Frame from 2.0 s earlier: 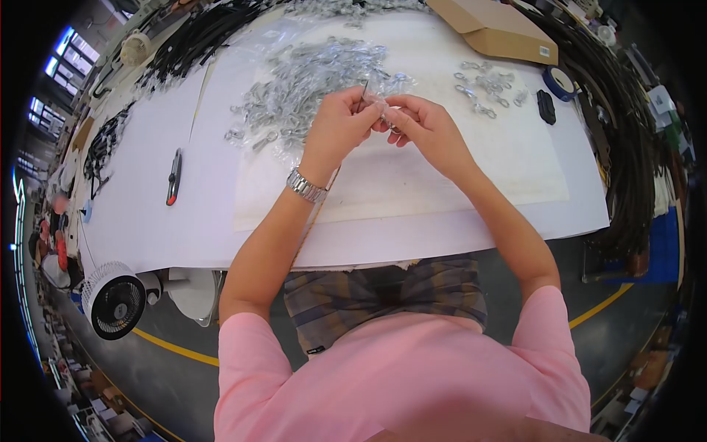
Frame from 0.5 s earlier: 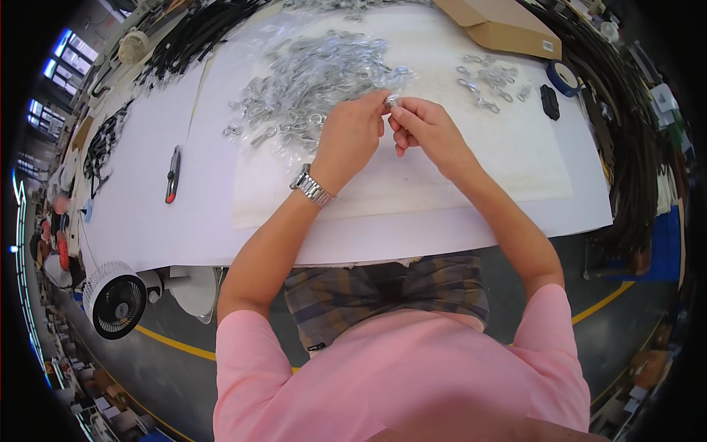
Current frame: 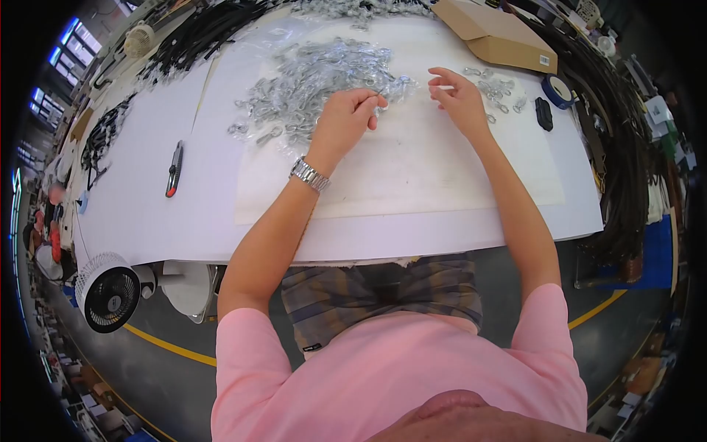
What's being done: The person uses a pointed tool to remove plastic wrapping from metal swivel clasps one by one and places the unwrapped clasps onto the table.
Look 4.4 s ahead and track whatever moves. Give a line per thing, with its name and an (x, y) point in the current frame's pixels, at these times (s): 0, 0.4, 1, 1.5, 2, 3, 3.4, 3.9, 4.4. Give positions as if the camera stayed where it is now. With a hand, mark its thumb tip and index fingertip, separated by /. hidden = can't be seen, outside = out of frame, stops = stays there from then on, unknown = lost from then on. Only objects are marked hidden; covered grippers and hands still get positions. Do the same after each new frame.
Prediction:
pointed tool with yellow handle and cord: (360, 105) (357, 105) (358, 103) (356, 106) (376, 118) (363, 112) (356, 105) (363, 112) (351, 97)
metal swivel clasp in clear plastic: (418, 100) (435, 94) (455, 88) stops
metal swivel clasp in clear plastic: hidden (407, 98) (393, 116) (395, 110) (408, 112) (393, 105) (390, 103) (402, 100) (406, 107)
left hand: (376, 101)/(384, 107) (375, 100)/(383, 108) (380, 100)/(376, 111) (385, 96)/(387, 109) (404, 115)/(412, 123) (396, 110)/(391, 119) (386, 97)/(392, 98) (395, 106)/(390, 115) (379, 89)/(383, 99)
right hand: (437, 86)/(434, 73) (425, 103)/(427, 101) (411, 103)/(401, 110) (412, 99)/(413, 105) (431, 86)/(430, 99) (418, 89)/(405, 96) (428, 87)/(416, 93) (421, 90)/(406, 92) (415, 95)/(401, 102)

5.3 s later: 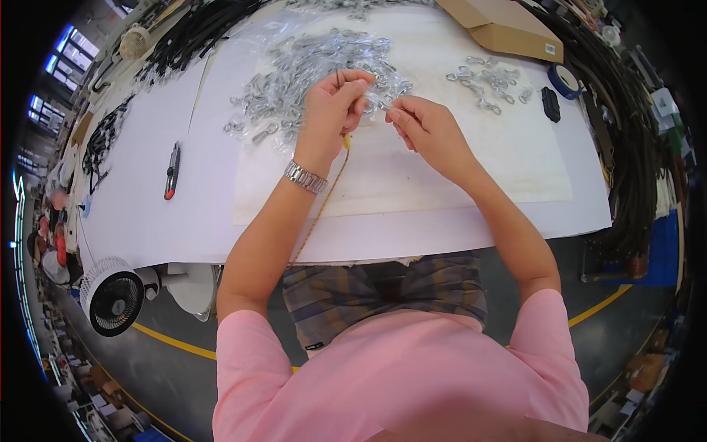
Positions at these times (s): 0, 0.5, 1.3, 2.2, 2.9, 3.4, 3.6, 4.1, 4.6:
pointed tool with yellow handle and cord: (340, 93) (347, 96) (356, 100) (354, 94) (365, 103) (390, 101) (371, 105) (378, 111) (378, 114)
metal swivel clasp in clear plastic: (378, 105) (394, 101) (394, 109) (394, 99) (398, 113) (408, 129) (408, 137) (403, 135) (405, 103)
left hand: (362, 83)/(371, 82) (393, 108)/(408, 103) (377, 96)/(384, 103) (380, 95)/(375, 106) (388, 105)/(380, 116) (391, 105)/(390, 105) (389, 103)/(388, 104) (398, 108)/(396, 113) (405, 112)/(407, 121)
right hand: (392, 113)/(393, 125) (400, 104)/(399, 121) (395, 118)/(402, 107) (412, 85)/(408, 102) (400, 122)/(401, 121) (402, 119)/(397, 132) (401, 130)/(397, 139) (399, 122)/(393, 138) (412, 90)/(391, 102)

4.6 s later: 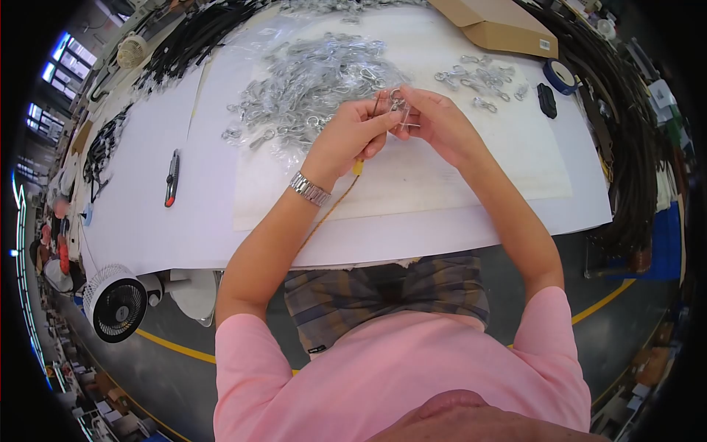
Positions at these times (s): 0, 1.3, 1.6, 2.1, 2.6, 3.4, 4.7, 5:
pointed tool with yellow handle and cord: (371, 117) (351, 106) (353, 108) (365, 112) (346, 98) (361, 104) hidden (353, 103)
metal swivel clasp in clear plastic: (398, 105) (386, 99) (389, 101) (393, 100) (400, 105) (381, 117) (398, 116) hidden
left hand: (398, 114)/(401, 123) (379, 98)/(383, 97) (383, 100)/(385, 99) (389, 104)/(383, 90) (368, 84)/(378, 96) (379, 98)/(382, 101) (380, 109)/(389, 97) (370, 98)/(377, 103)
right hand: (405, 91)/(385, 104) (422, 81)/(404, 90) (424, 79)/(405, 93) (410, 91)/(391, 95) (407, 90)/(390, 101) (383, 126)/(387, 124) (401, 104)/(393, 120) (434, 74)/(434, 70)

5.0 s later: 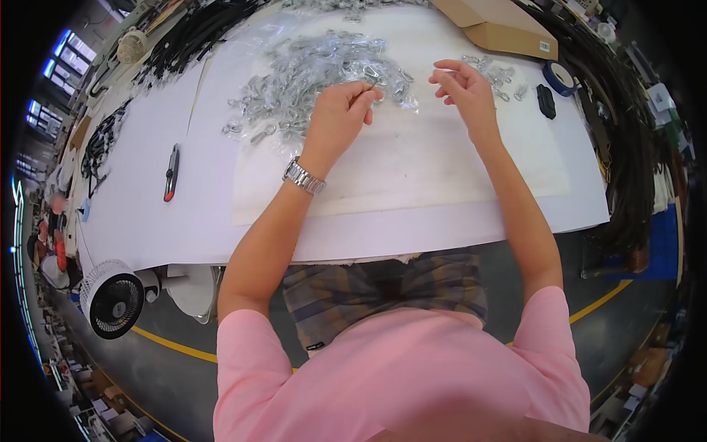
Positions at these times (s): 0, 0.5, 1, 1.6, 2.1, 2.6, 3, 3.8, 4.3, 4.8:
pointed tool with yellow handle and cord: (356, 99) (350, 97) (349, 95) (347, 94) (339, 90) (341, 91) (365, 99) (387, 95) (376, 106) (374, 114)
metal swivel clasp in clear plastic: (404, 103) (390, 100) (384, 103) (382, 107) (378, 101) (379, 103) (394, 117) (404, 122) (402, 109) (401, 99)
left hand: (373, 94)/(380, 99) (369, 84)/(370, 87) (373, 95)/(373, 97) (373, 92)/(377, 91) (362, 89)/(366, 89) (365, 91)/(369, 88) (390, 102)/(394, 93) (389, 100)/(389, 98) (401, 99)/(404, 102) (397, 112)/(399, 118)
right hand: (437, 72)/(436, 69) (404, 93)/(402, 98) (403, 96)/(397, 99) (404, 102)/(405, 104) (403, 110)/(401, 111) (394, 116)/(402, 113) (400, 100)/(402, 105) (400, 118)/(395, 132) (411, 84)/(388, 88) (418, 77)/(388, 85)

